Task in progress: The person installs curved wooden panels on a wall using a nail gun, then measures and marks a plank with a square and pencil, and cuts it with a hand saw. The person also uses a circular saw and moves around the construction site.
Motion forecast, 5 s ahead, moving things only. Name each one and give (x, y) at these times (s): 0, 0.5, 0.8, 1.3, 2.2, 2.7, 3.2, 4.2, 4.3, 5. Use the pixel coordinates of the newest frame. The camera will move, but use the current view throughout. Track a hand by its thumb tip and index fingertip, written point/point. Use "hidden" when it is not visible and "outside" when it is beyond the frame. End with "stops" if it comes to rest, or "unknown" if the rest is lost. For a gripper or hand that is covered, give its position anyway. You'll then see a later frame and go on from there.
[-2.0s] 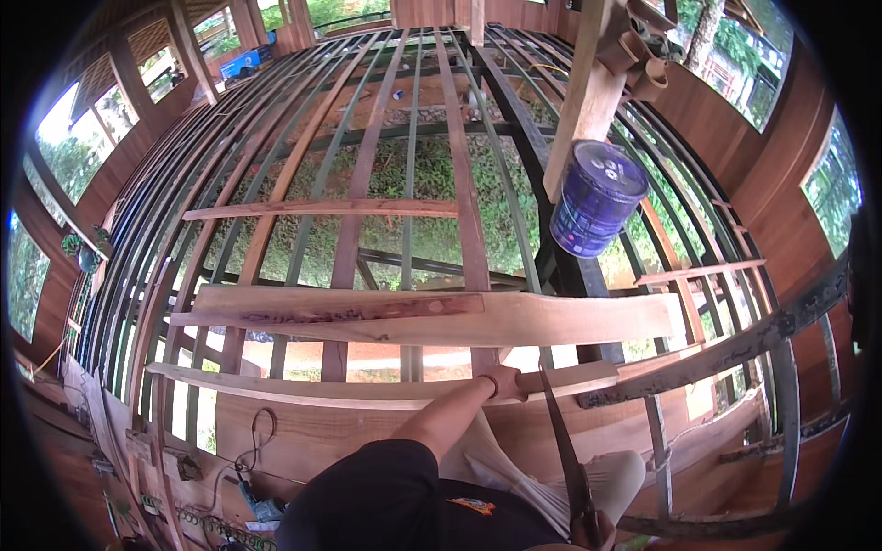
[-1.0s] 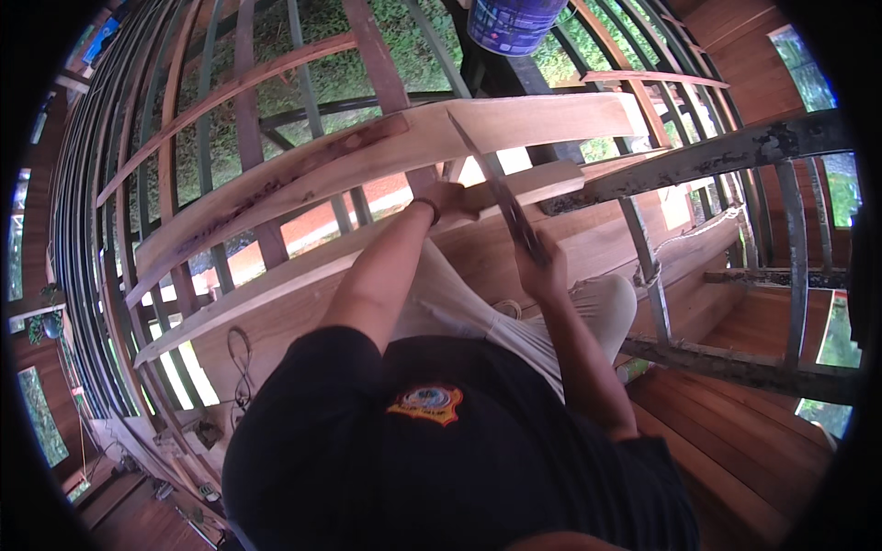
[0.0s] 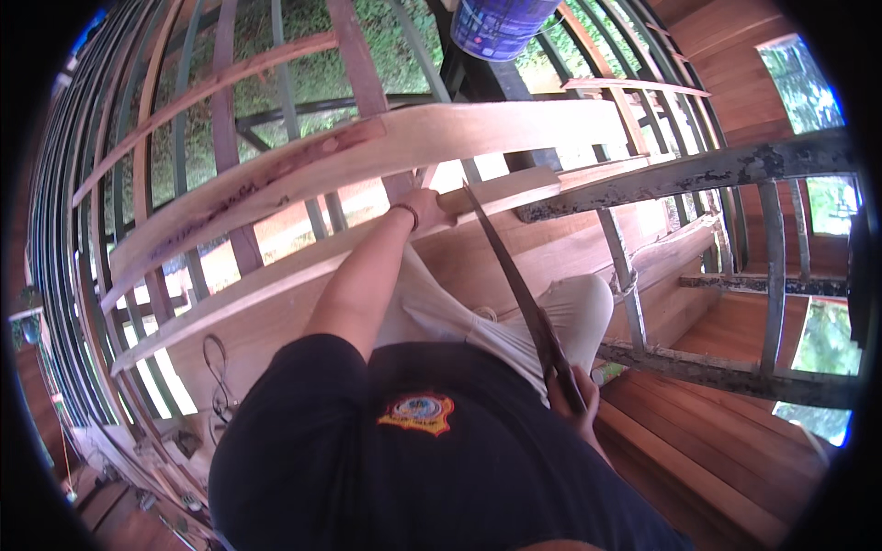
hand saw: (525, 296) (511, 248) (515, 295) (514, 269) (493, 205) (490, 200) (505, 257) (519, 276) (489, 209) (510, 268)
long narrow wooden plank: (309, 263) (328, 253) (308, 263) (304, 261) (318, 255) (319, 257) (308, 267) (314, 261) stops
right hand: (539, 339)/(538, 329) (513, 297)/(515, 284) (520, 342)/(521, 326) (526, 318)/(525, 306) (519, 268)/(519, 267) (513, 263)/(515, 262) (532, 314)/(532, 312) (538, 321)/(536, 318) (510, 268)/(512, 271) (527, 316)/(528, 308)

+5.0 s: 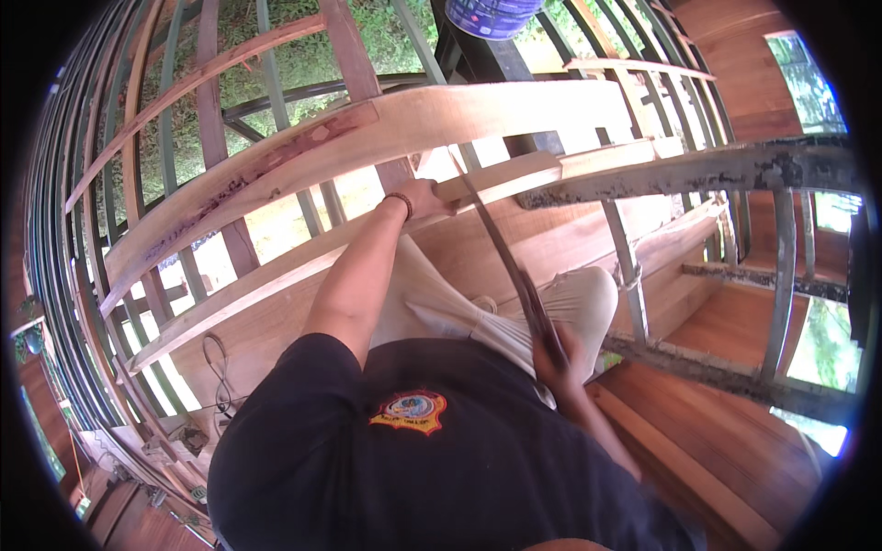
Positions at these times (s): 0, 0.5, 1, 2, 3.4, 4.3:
hand saw: (511, 264) (493, 185) (490, 209) (486, 207) (507, 260) (492, 201)
right hand: (528, 315)/(529, 306) (509, 257)/(511, 260) (516, 268)/(517, 270) (502, 258)/(507, 262) (529, 314)/(529, 302) (511, 269)/(513, 263)

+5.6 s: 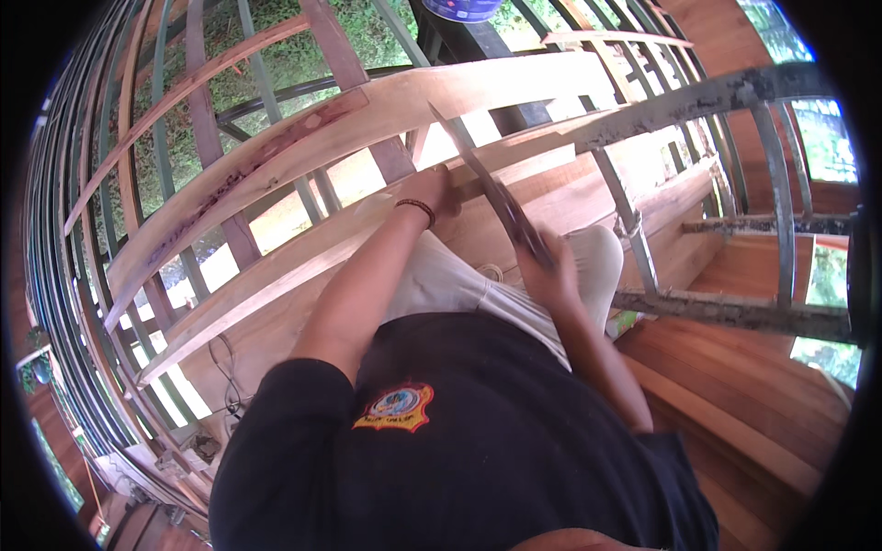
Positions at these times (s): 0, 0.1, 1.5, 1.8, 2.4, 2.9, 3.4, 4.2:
hand saw: (493, 191) (522, 247) (490, 177) (532, 256) (504, 212) (533, 257) (524, 234) (510, 214)
right hand: (525, 257)/(524, 250) (555, 309)/(554, 297) (524, 250)/(525, 249) (552, 299)/(551, 299) (533, 277)/(534, 276) (555, 307)/(556, 298) (548, 287)/(544, 280) (547, 279)/(545, 272)

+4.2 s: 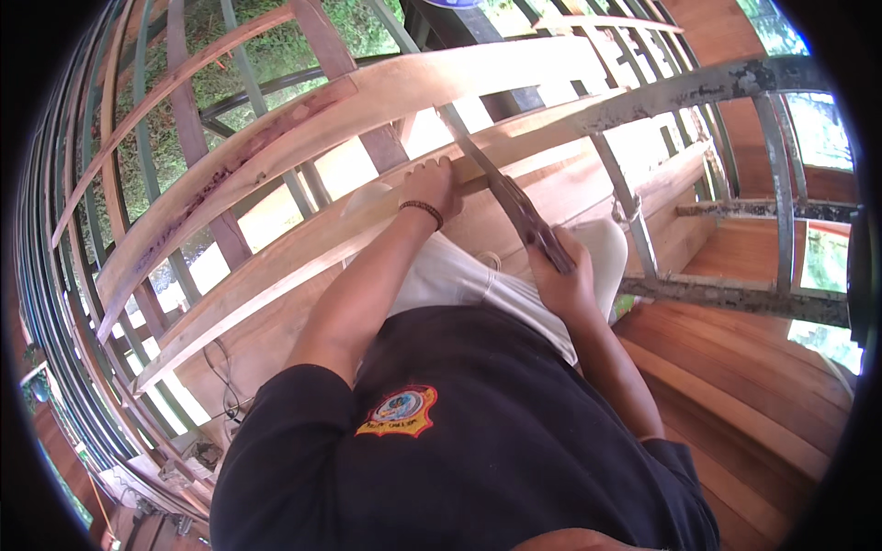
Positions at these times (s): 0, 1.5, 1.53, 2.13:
hand saw: (511, 201) (518, 221) (529, 252) (656, 175)
long narrow wooden plank: (317, 251) (299, 260) (292, 266) (265, 228)
left hand: (448, 193)/(439, 170) (444, 202)/(434, 180) (440, 201)/(430, 179) (413, 152)/(396, 119)
right hand: (551, 265)/(548, 258) (550, 281)/(549, 267) (553, 286)/(552, 271) (668, 282)/(668, 275)

